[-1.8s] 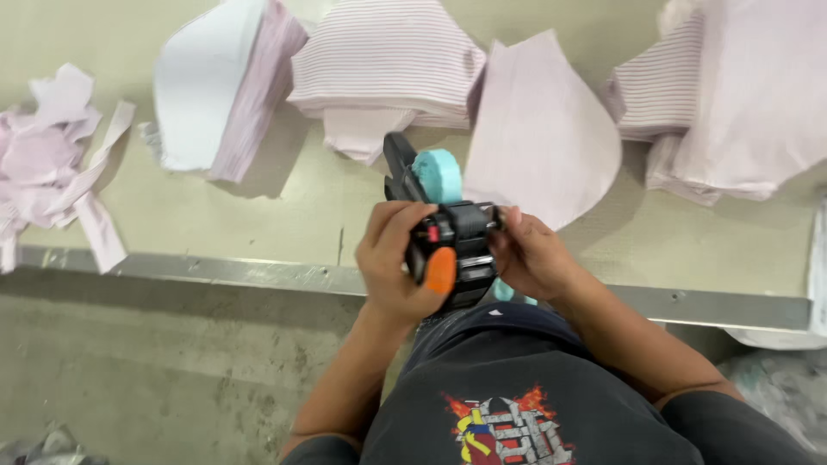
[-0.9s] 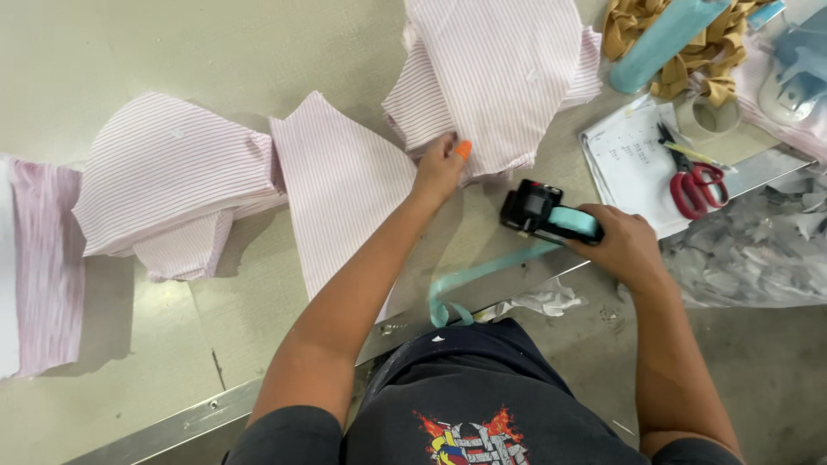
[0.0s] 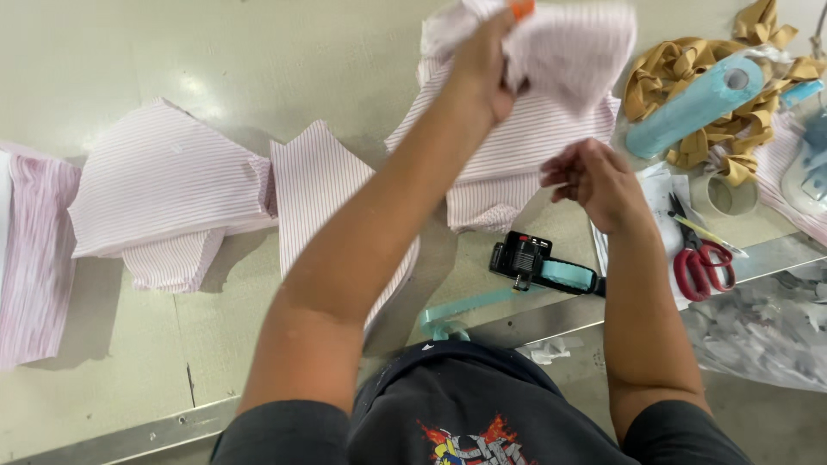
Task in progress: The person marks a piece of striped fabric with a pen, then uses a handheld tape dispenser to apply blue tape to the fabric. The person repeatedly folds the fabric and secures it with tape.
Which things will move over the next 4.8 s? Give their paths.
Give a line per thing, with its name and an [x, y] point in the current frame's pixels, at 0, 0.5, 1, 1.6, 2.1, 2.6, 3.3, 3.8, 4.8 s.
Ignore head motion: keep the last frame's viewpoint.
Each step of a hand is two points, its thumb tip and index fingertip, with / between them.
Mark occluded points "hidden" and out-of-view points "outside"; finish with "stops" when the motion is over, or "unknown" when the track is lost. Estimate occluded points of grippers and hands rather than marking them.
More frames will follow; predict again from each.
stack of pink striped fabric pieces: [562, 49] [420, 99] [254, 158] [317, 223] [317, 225] [289, 218] [302, 230] [319, 220] [288, 216]
yellow pen: [707, 234] [707, 234] [707, 234] hidden hidden [501, 239] [345, 173] [356, 182] [259, 278]

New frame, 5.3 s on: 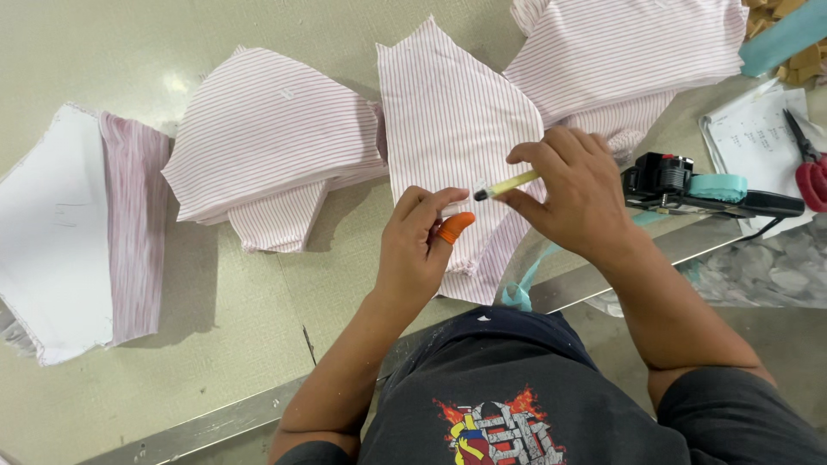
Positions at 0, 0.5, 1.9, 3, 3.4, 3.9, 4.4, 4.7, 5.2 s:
yellow pen: [513, 182] [508, 198] [529, 176] [520, 185] [520, 185] [520, 185] [527, 183] [520, 188] [558, 156]
left hand: [468, 216]/[466, 196] [495, 222]/[489, 206] [485, 227]/[484, 197] [486, 224]/[479, 199] [485, 224]/[479, 199] [485, 225]/[481, 197] [484, 224]/[480, 197] [485, 224]/[480, 197] [453, 246]/[438, 241]
right hand: [502, 183]/[515, 163] [513, 188]/[532, 187] [494, 176]/[484, 186] [488, 179]/[479, 188] [489, 179]/[480, 188] [489, 180]/[480, 188] [493, 176]/[482, 184] [490, 179]/[482, 188] [514, 154]/[504, 159]

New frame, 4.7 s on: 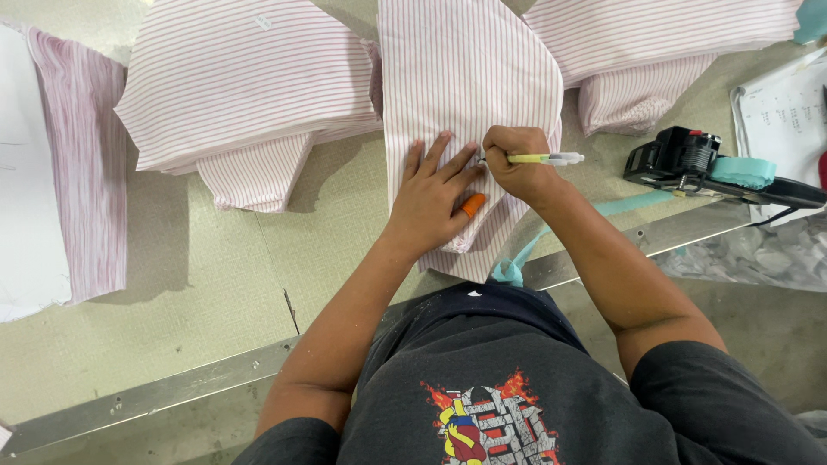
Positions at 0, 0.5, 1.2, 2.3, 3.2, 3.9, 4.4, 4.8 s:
yellow pen: [529, 159] [577, 126] [563, 143] [545, 144] [553, 139] [552, 141] [549, 143] [600, 125]
left hand: [487, 198]/[484, 167] [449, 219]/[433, 212] [435, 151]/[429, 130] [488, 179]/[488, 152] stops
right hand: [496, 146]/[486, 155] [527, 120]/[515, 125] [520, 132]/[506, 139] [509, 133]/[495, 141] [516, 128]/[500, 138] [516, 130]/[501, 138] [515, 131]/[501, 138] [556, 90]/[541, 93]

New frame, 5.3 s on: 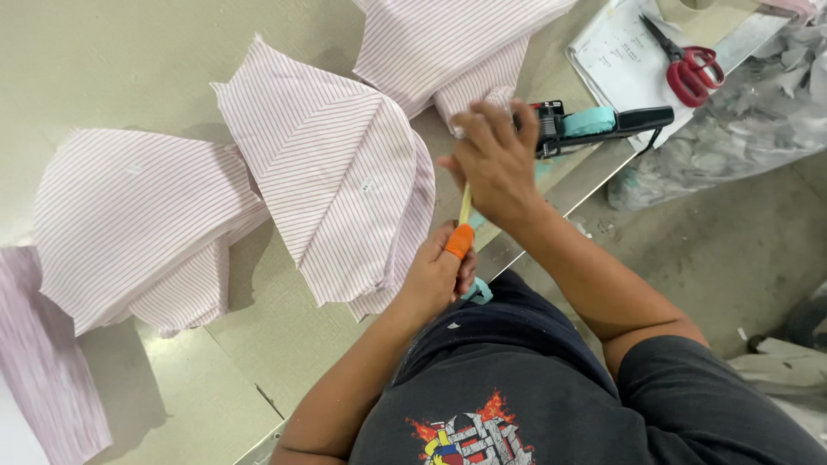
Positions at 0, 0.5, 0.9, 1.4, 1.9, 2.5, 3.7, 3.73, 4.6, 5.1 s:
black label gun with blue tape roll: [575, 128] [575, 128] [575, 128] [575, 128] [575, 128] [564, 135] [394, 293] stops
yellow pen: [465, 209] [674, 146] [724, 115] [742, 99] [652, 44] [639, 83] stops
left hand: [469, 235]/[477, 255] [507, 173]/[539, 167] [576, 161]/[582, 138] [590, 160]/[595, 131] [296, 166]/[281, 141] [397, 218]/[374, 192] [396, 352]/[341, 292] [410, 351]/[345, 296] [458, 343]/[368, 309] [455, 352]/[370, 317]
right hand: [447, 150]/[472, 150] [607, 132]/[566, 161] [630, 106]/[593, 156] [662, 84]/[613, 137] [617, 47]/[628, 32] [606, 159]/[594, 111] [425, 223]/[408, 246] [423, 224]/[409, 255] [417, 235]/[434, 261] [422, 228]/[445, 261]

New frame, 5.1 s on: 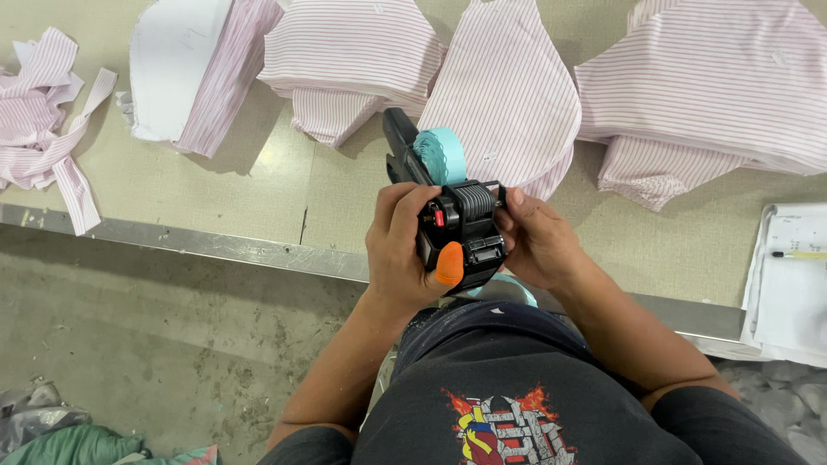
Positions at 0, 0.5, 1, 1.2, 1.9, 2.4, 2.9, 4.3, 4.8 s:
black label gun with blue tape roll: [452, 213] [454, 218] [456, 218] [453, 218] [445, 220] [438, 222] [435, 224] [437, 210] [430, 212]
left hand: [464, 249]/[436, 187] [467, 257]/[438, 191] [467, 259]/[439, 192] [466, 262]/[436, 193] [461, 268]/[430, 197] [451, 261]/[422, 195] [452, 266]/[421, 200] [447, 244]/[422, 184] [446, 254]/[417, 191]
right hand: [517, 191]/[508, 229] [520, 196]/[512, 231] [519, 195]/[510, 232] [518, 193]/[512, 233] [514, 186]/[519, 232] [503, 197]/[502, 231] [506, 192]/[511, 231] [500, 198]/[497, 227] [500, 192]/[487, 228]

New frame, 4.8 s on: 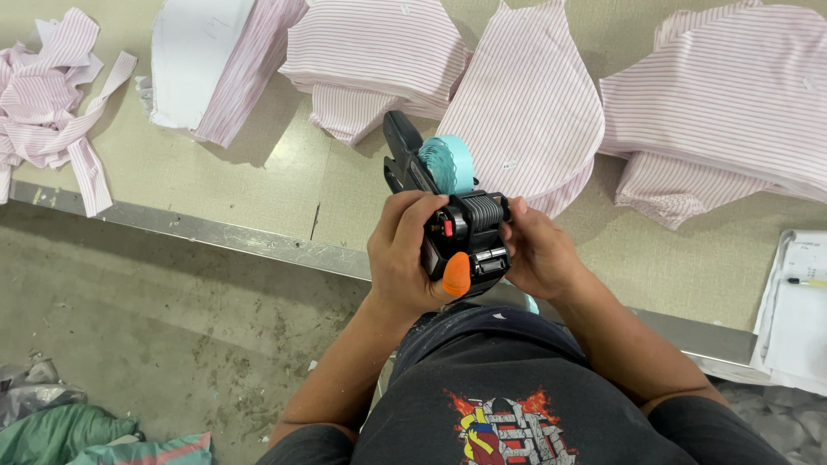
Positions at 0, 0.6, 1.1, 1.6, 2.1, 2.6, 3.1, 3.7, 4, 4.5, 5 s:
black label gun with blue tape roll: [460, 221] [459, 227] [457, 233] [449, 238] [455, 236] [460, 234] [450, 238] [438, 241] [439, 241] stops
left hand: [472, 264]/[443, 198] [471, 263]/[443, 205] [456, 269]/[435, 209] [439, 283]/[421, 230] [444, 278]/[425, 224] [449, 282]/[430, 226] [445, 286]/[425, 227] [447, 276]/[423, 221] [453, 272]/[424, 220] [455, 277]/[425, 224] [457, 286]/[427, 226]
right hand: [522, 202]/[506, 238] [502, 209]/[505, 245] [508, 213]/[471, 216] [500, 220]/[488, 221] [515, 203]/[485, 219] [513, 220]/[493, 210] [520, 208]/[490, 231] [471, 244]/[474, 243] [470, 246]/[472, 232] [472, 242]/[469, 231] [497, 219]/[502, 248]

